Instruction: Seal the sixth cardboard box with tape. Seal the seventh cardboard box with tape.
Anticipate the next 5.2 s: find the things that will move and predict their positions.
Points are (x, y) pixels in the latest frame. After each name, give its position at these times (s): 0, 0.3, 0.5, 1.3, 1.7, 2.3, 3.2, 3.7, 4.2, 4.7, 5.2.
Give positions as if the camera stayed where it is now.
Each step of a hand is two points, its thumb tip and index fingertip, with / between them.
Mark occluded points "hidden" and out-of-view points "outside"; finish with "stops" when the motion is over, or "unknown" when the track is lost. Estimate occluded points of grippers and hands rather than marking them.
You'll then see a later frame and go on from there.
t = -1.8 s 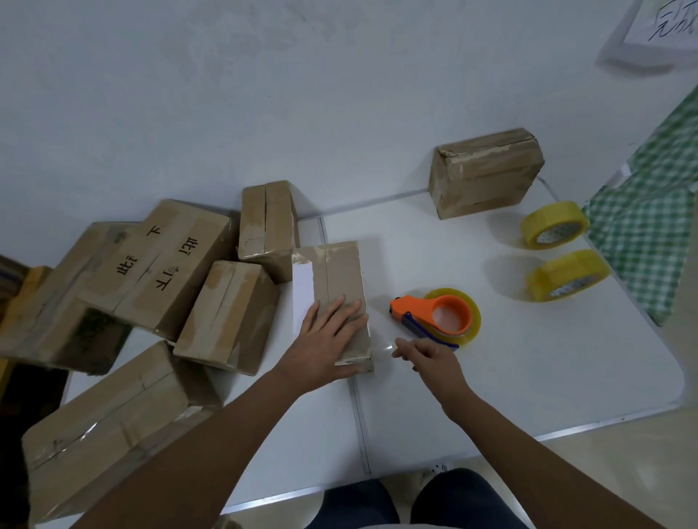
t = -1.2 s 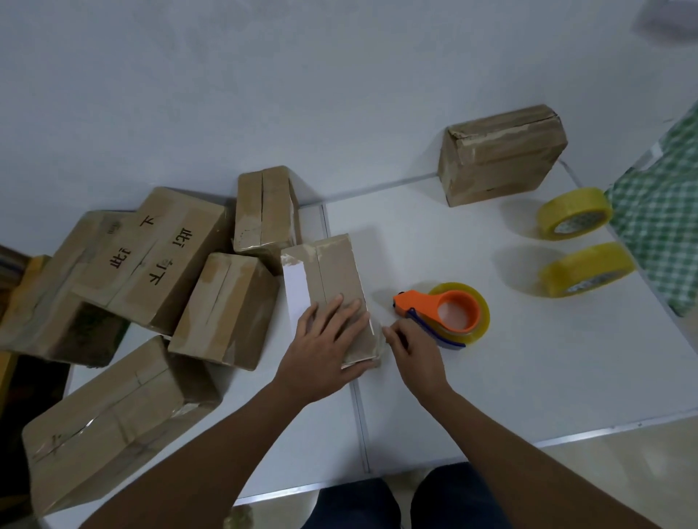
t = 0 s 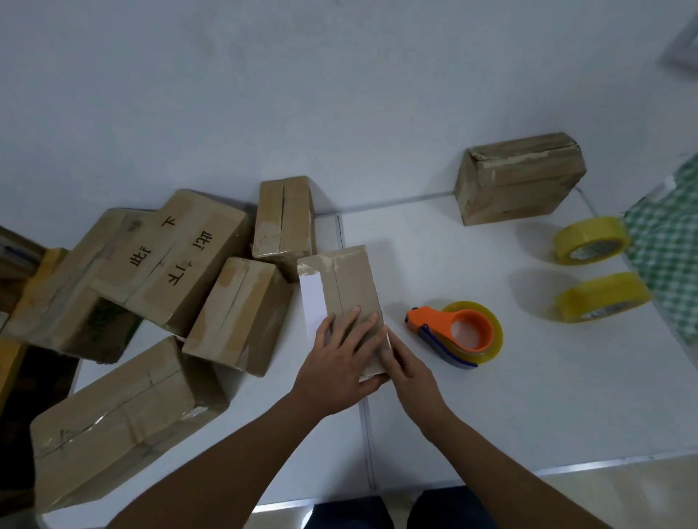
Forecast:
cardboard box with white label: (342, 312) (348, 319) (344, 322) (350, 319) (353, 319) (352, 319) (340, 321) (354, 253) (370, 214) (367, 223) (367, 223)
worn brown cardboard box: (518, 179) (518, 179) (518, 179) (518, 179) (518, 179) (518, 179) (518, 179) (518, 179) (519, 176) (512, 181) (487, 183)
left hand: (389, 374)/(383, 329) (366, 325)/(374, 311) (296, 327)/(310, 322) (290, 375)/(301, 376) (305, 364)/(306, 364) (308, 392)/(311, 363) (316, 373)/(320, 337) (360, 287)/(353, 257) (426, 234)/(431, 215) (483, 184)/(473, 178) (437, 145)/(429, 152)
right hand: (381, 349)/(381, 326) (402, 349)/(407, 324) (337, 365)/(339, 322) (316, 386)/(322, 335) (319, 385)/(324, 334) (317, 387)/(324, 335) (365, 323)/(380, 300) (401, 271)/(405, 265) (549, 186)/(560, 183) (566, 171)/(572, 169) (585, 151)/(579, 150)

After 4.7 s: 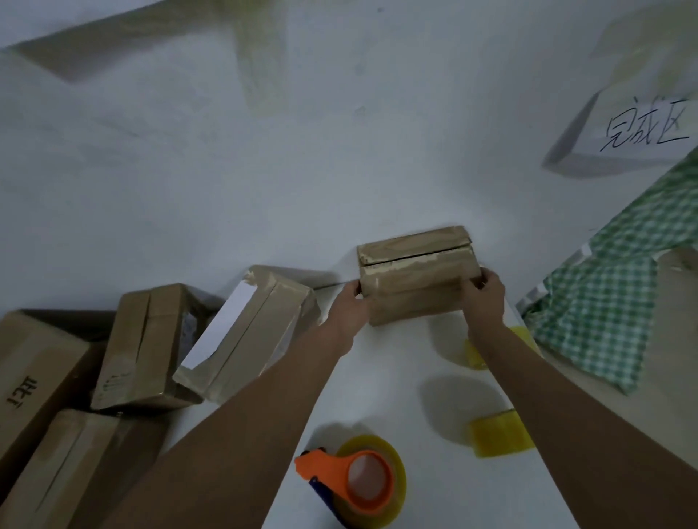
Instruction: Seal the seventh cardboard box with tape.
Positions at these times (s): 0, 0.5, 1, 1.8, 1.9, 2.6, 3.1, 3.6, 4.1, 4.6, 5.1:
worn brown cardboard box: (419, 275) (352, 335) outside outside outside outside outside outside stops
orange and blue tape dispenser: (356, 479) (356, 479) (356, 479) (354, 481) (358, 470) (375, 445) outside stops
left hand: (377, 295)/(371, 282) (264, 318)/(264, 316) outside outside outside outside outside outside outside outside outside
right hand: (465, 277)/(474, 270) (447, 319)/(447, 304) outside outside (332, 524)/(338, 502) (350, 475)/(367, 486) outside outside outside outside outside

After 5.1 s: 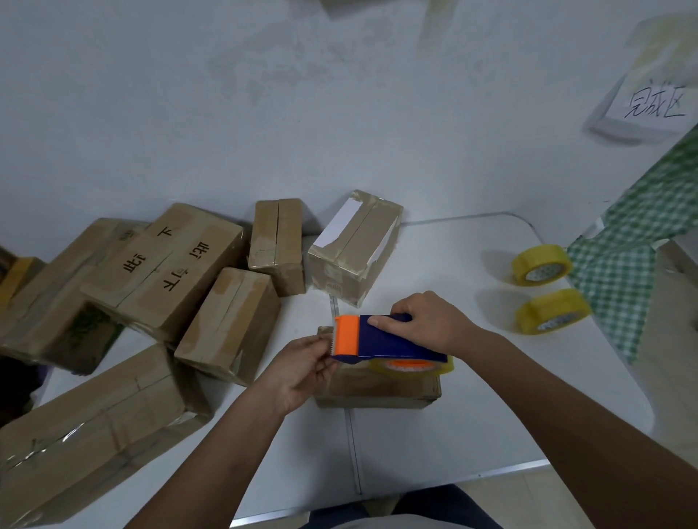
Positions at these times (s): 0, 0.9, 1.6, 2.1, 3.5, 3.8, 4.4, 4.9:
worn brown cardboard box: (377, 374) (377, 374) (377, 374) (377, 374) (377, 371) (377, 364) (356, 367) (355, 364)
orange and blue tape dispenser: (390, 344) (413, 344) (402, 347) (399, 345) (420, 346) (464, 355) (443, 362) (440, 365)
left hand: (338, 339)/(347, 338) (267, 337)/(274, 343) (289, 357)/(290, 361) (310, 366)/(315, 367) (355, 394)/(349, 325) (355, 393)/(349, 323) (398, 408)/(382, 341) (409, 405)/(397, 339)
right hand: (369, 314)/(384, 320) (381, 317)/(409, 325) (370, 323)/(398, 327) (371, 321)/(400, 326) (400, 322)/(424, 334) (445, 334)/(474, 349) (429, 340)/(443, 353) (422, 339)/(436, 345)

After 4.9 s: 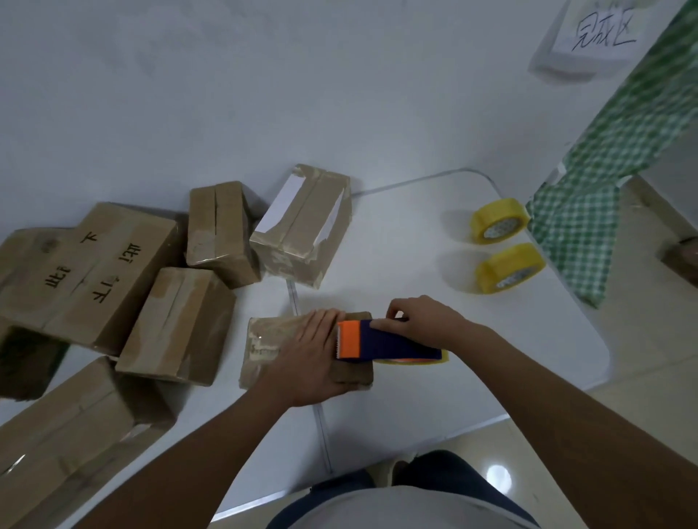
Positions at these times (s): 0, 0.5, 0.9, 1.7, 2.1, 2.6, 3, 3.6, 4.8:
worn brown cardboard box: (306, 352) (309, 349) (309, 348) (311, 348) (309, 349) (297, 333) (295, 312) (294, 310) (281, 329)
orange and blue tape dispenser: (392, 341) (432, 345) (424, 349) (424, 351) (443, 331) (412, 340) stops
left hand: (364, 386)/(349, 320) (360, 385)/(340, 317) (378, 382)/(353, 313) (377, 384)/(354, 315) (377, 386)/(354, 318) (334, 390)/(345, 317) (330, 365)/(327, 309) (318, 366)/(325, 313) (282, 392)/(290, 343)
right hand: (370, 318)/(389, 321) (412, 325)/(434, 336) (408, 329)/(427, 340) (412, 335)/(431, 338) (419, 313)/(438, 320) (398, 332)/(413, 340) (364, 356)/(335, 360) (346, 348)/(355, 320) (382, 336)/(389, 344)

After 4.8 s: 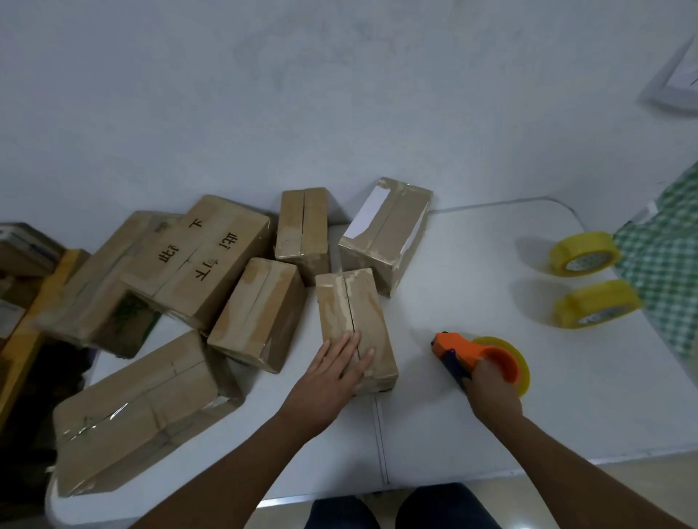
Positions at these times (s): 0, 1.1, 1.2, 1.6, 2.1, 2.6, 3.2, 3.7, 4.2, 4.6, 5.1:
orange and blue tape dispenser: (482, 363) (416, 347) (417, 345) (425, 349) (417, 358) (449, 368) (452, 369) (449, 367) (441, 367) stops
left hand: (351, 391)/(367, 344) (361, 314)/(370, 318) (364, 313)/(371, 317) (367, 327)/(375, 328) (341, 328)/(347, 335) (289, 362)/(293, 365) (304, 366)/(305, 374) (322, 361)/(304, 371) (324, 364)/(306, 371) (302, 360)/(302, 372) (345, 398)/(356, 370)
right hand: (450, 354)/(455, 363) (416, 307)/(423, 322) (417, 304)/(423, 319) (417, 305)/(423, 321) (399, 320)/(413, 326) (421, 332)/(442, 343) (425, 338)/(449, 345) (421, 338)/(443, 339) (415, 340)/(444, 346) stops

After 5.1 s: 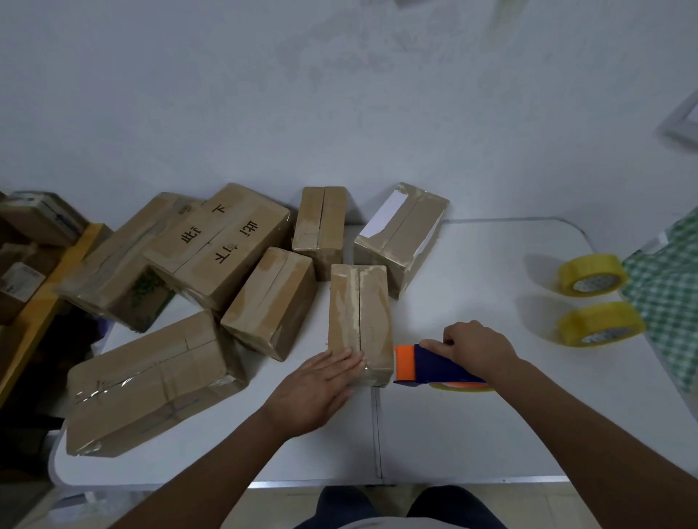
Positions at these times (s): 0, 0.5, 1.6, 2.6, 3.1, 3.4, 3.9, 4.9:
orange and blue tape dispenser: (444, 366) (448, 372) (452, 369) (461, 352) stops
left hand: (350, 388)/(361, 363) (391, 349)/(396, 318) (392, 349)/(396, 323) (394, 353)/(399, 326) (371, 340)/(394, 333) (380, 358)/(391, 335) (382, 371)/(389, 338) (392, 376)/(395, 336)
right hand: (421, 338)/(449, 350) (431, 344)/(455, 362) (449, 358)/(465, 355) (436, 353)/(434, 347) (422, 379)/(419, 381) (424, 374)/(417, 380) (424, 377)/(419, 382) (406, 357)/(409, 369)

